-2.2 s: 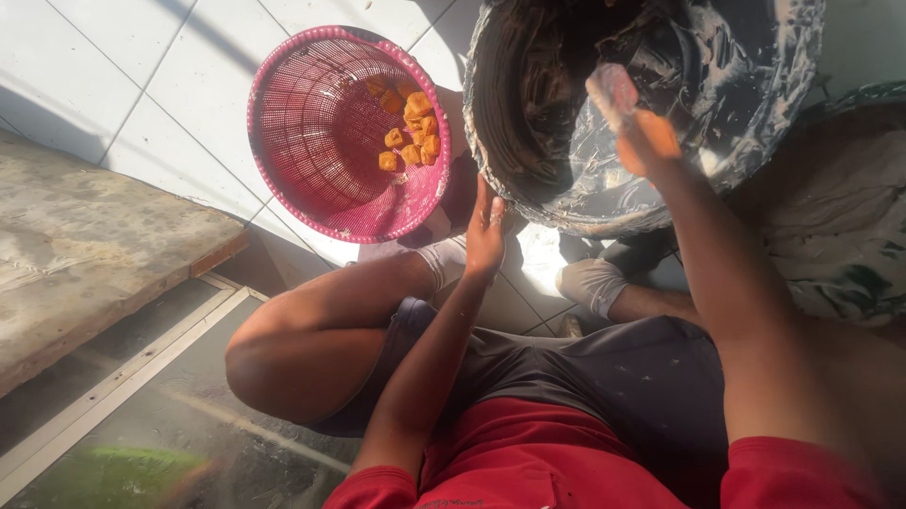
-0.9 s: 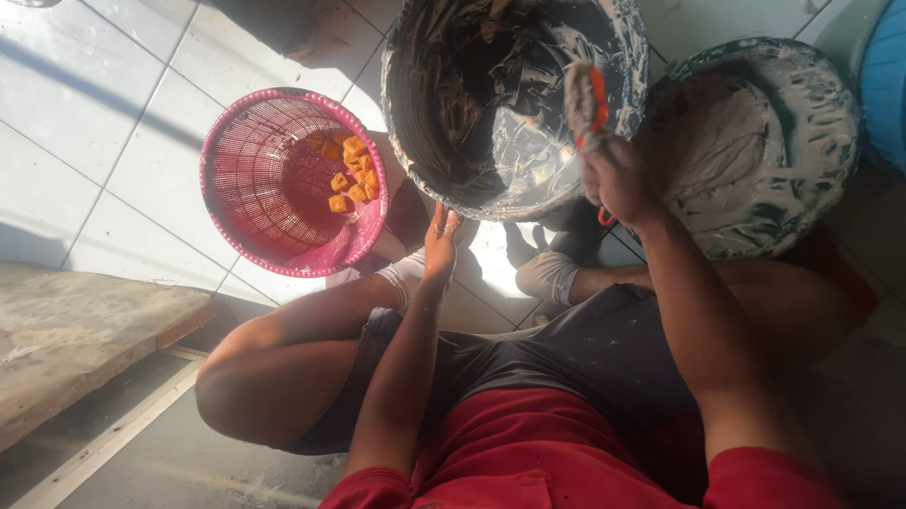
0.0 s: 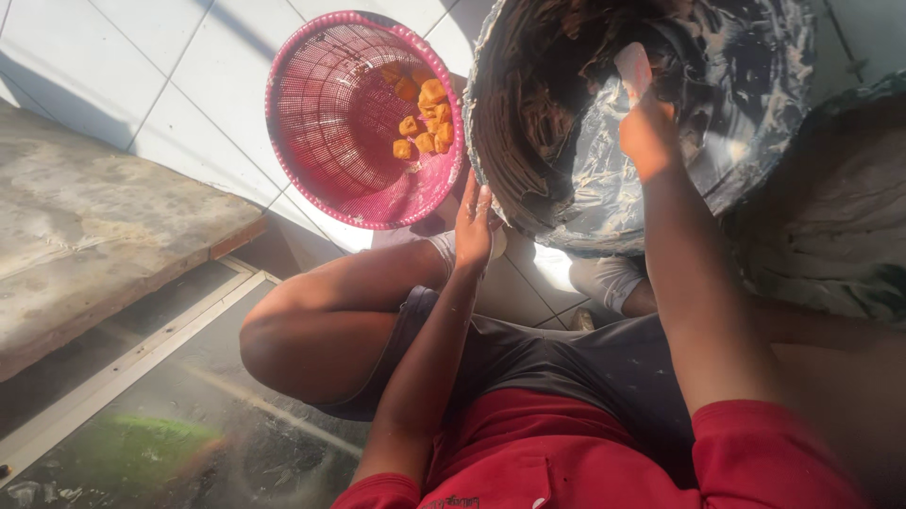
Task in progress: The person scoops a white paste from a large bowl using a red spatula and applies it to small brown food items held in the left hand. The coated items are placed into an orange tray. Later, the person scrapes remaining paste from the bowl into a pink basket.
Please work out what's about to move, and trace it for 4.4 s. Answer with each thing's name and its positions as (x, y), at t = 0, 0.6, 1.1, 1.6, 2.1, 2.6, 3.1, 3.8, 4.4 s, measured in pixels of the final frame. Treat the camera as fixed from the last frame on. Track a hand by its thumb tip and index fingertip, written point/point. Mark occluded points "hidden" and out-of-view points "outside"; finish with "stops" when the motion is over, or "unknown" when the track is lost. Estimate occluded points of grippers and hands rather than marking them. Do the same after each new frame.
red-orange spatula: (638, 79) (542, 190) (549, 164) (539, 187) (534, 177) outside (607, 167) (532, 183) (523, 193)
large black paste-smeared bowl: (637, 93) (668, 106) (643, 101) (655, 103) (636, 97) (635, 110) (647, 110) (660, 122) (646, 118)
left hand: (494, 195)/(477, 175) (515, 209)/(505, 184) (521, 230)/(512, 211) (514, 214)/(510, 196) (512, 206)/(505, 188) (520, 191)/(518, 178) (501, 203)/(492, 182) (524, 224)/(521, 205) (505, 213)/(503, 192)
right hand: (630, 113)/(638, 96) (558, 213)/(561, 213) (569, 199)/(567, 195) (551, 200)/(555, 202) (548, 196)/(549, 196) outside (616, 194)/(623, 186) (554, 194)/(556, 196) (540, 222)/(544, 224)

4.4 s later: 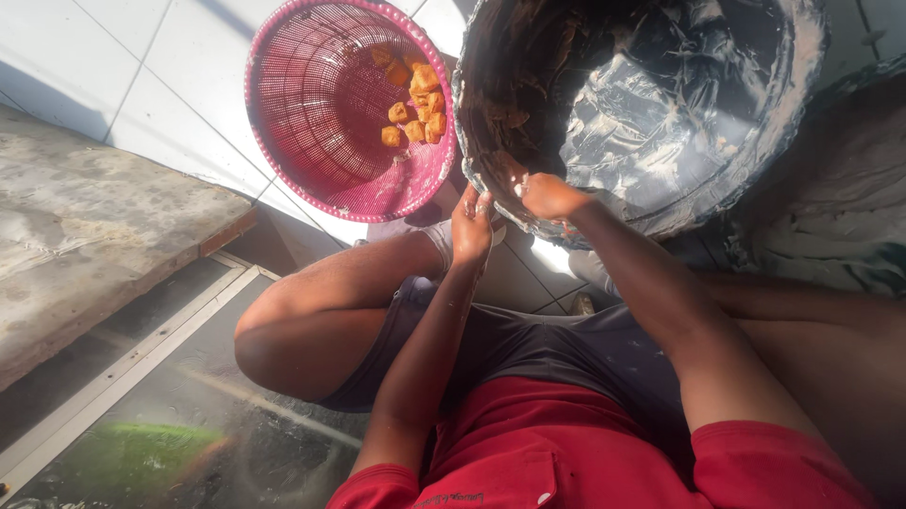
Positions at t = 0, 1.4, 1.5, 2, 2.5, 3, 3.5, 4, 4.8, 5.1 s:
red-orange spatula: (511, 173) (518, 128) (593, 122) outside (560, 86) (499, 123) (517, 176) (859, 181) (534, 143) (505, 124)
large black paste-smeared bowl: (637, 88) (606, 69) (594, 72) (666, 81) (632, 55) (658, 48) (628, 68) (621, 52) (661, 59) (656, 61)
left hand: (491, 195)/(489, 173) (481, 183)/(471, 163) (477, 180)/(468, 162) (536, 193)/(526, 174) (461, 152)/(451, 129) (474, 152)/(466, 134) (491, 194)/(485, 170) (491, 154)/(479, 132) (498, 172)/(489, 149) (497, 180)/(486, 158)
right hand: (529, 201)/(534, 203) (532, 157)/(532, 161) (600, 158)/(590, 160) outside (562, 114)/(568, 109) (510, 153)/(509, 149) (536, 191)/(537, 206) (881, 184)/(856, 188) (545, 173)/(545, 163) (507, 145)/(509, 131)

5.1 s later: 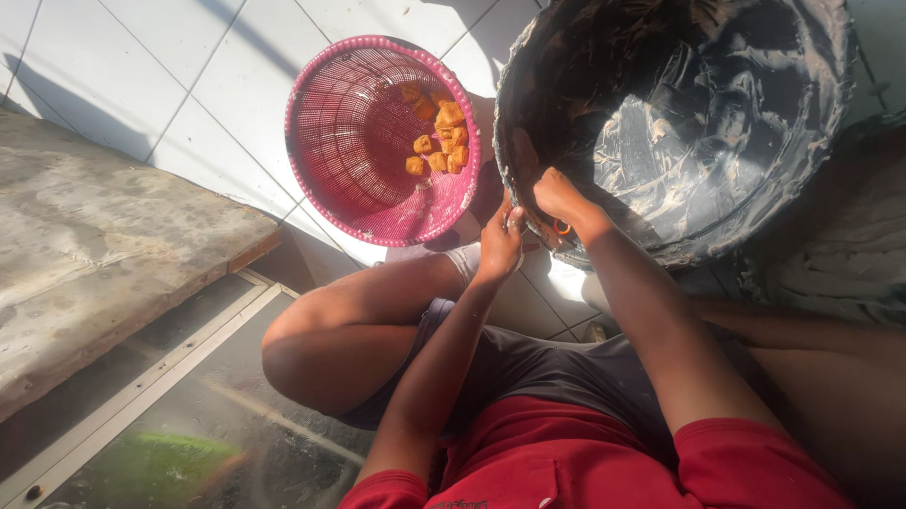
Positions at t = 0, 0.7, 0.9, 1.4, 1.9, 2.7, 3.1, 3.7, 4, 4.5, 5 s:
red-orange spatula: (528, 161) (553, 155) (531, 159) (608, 123) (890, 228) (546, 186) (511, 178) outside (831, 209) (744, 232) (643, 156)
large black paste-smeared bowl: (674, 110) (695, 92) (687, 99) (660, 88) (670, 102) (661, 110) (657, 109) (637, 114) (626, 95) (637, 121) (657, 84)
left hand: (520, 213)/(509, 192) (516, 179)/(506, 156) (512, 178)/(508, 163) (535, 222)/(526, 200) (528, 177)/(500, 145) (505, 200)/(494, 175) (502, 206)/(495, 183) (519, 198)/(517, 186) (537, 213)/(528, 200) (529, 216)/(522, 199) (526, 212)/(501, 195)
right hand: (529, 180)/(531, 168) (559, 167)/(569, 149) (527, 166)/(536, 157) (617, 163)/(609, 185) (856, 221)/(837, 238) (562, 208)/(564, 200) (518, 197)/(523, 206) outside (791, 228)/(787, 239) (691, 231)/(734, 230) (658, 179)/(664, 179)

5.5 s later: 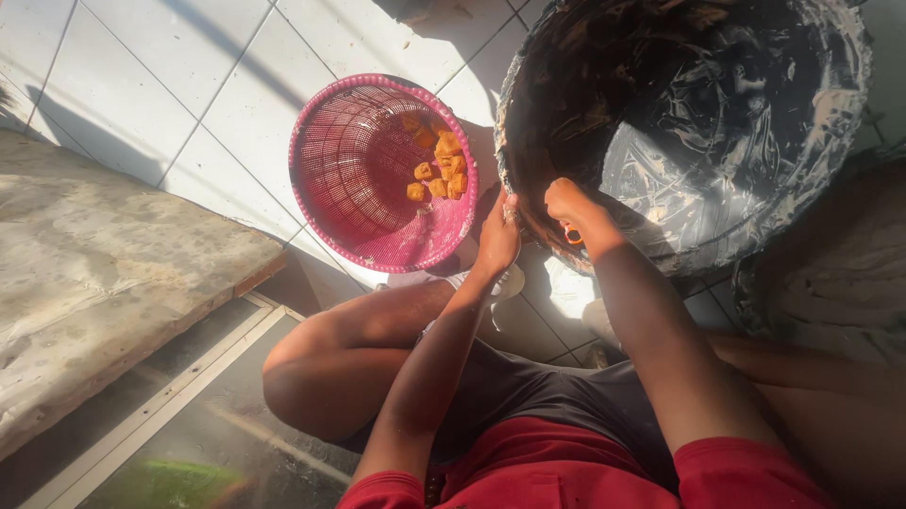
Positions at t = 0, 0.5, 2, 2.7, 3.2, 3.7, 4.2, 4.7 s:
red-orange spatula: (549, 178) (584, 158) (601, 128) (769, 243) (640, 257) (879, 168) outside outside
large black paste-smeared bowl: (682, 110) (710, 99) (676, 82) (667, 83) (636, 98) outside outside outside
left hand: (510, 201)/(506, 182) (536, 204)/(518, 171) (536, 191)/(520, 169) (559, 182)/(536, 163) (534, 190)/(523, 172) (606, 131)/(601, 73) (417, 157)/(393, 145) (417, 168)/(399, 156)
right hand: (545, 196)/(551, 198) (591, 185)/(595, 176) (613, 155)/(609, 181) (734, 243)/(740, 237) (655, 222)/(647, 225) (818, 158)/(803, 154) outside outside

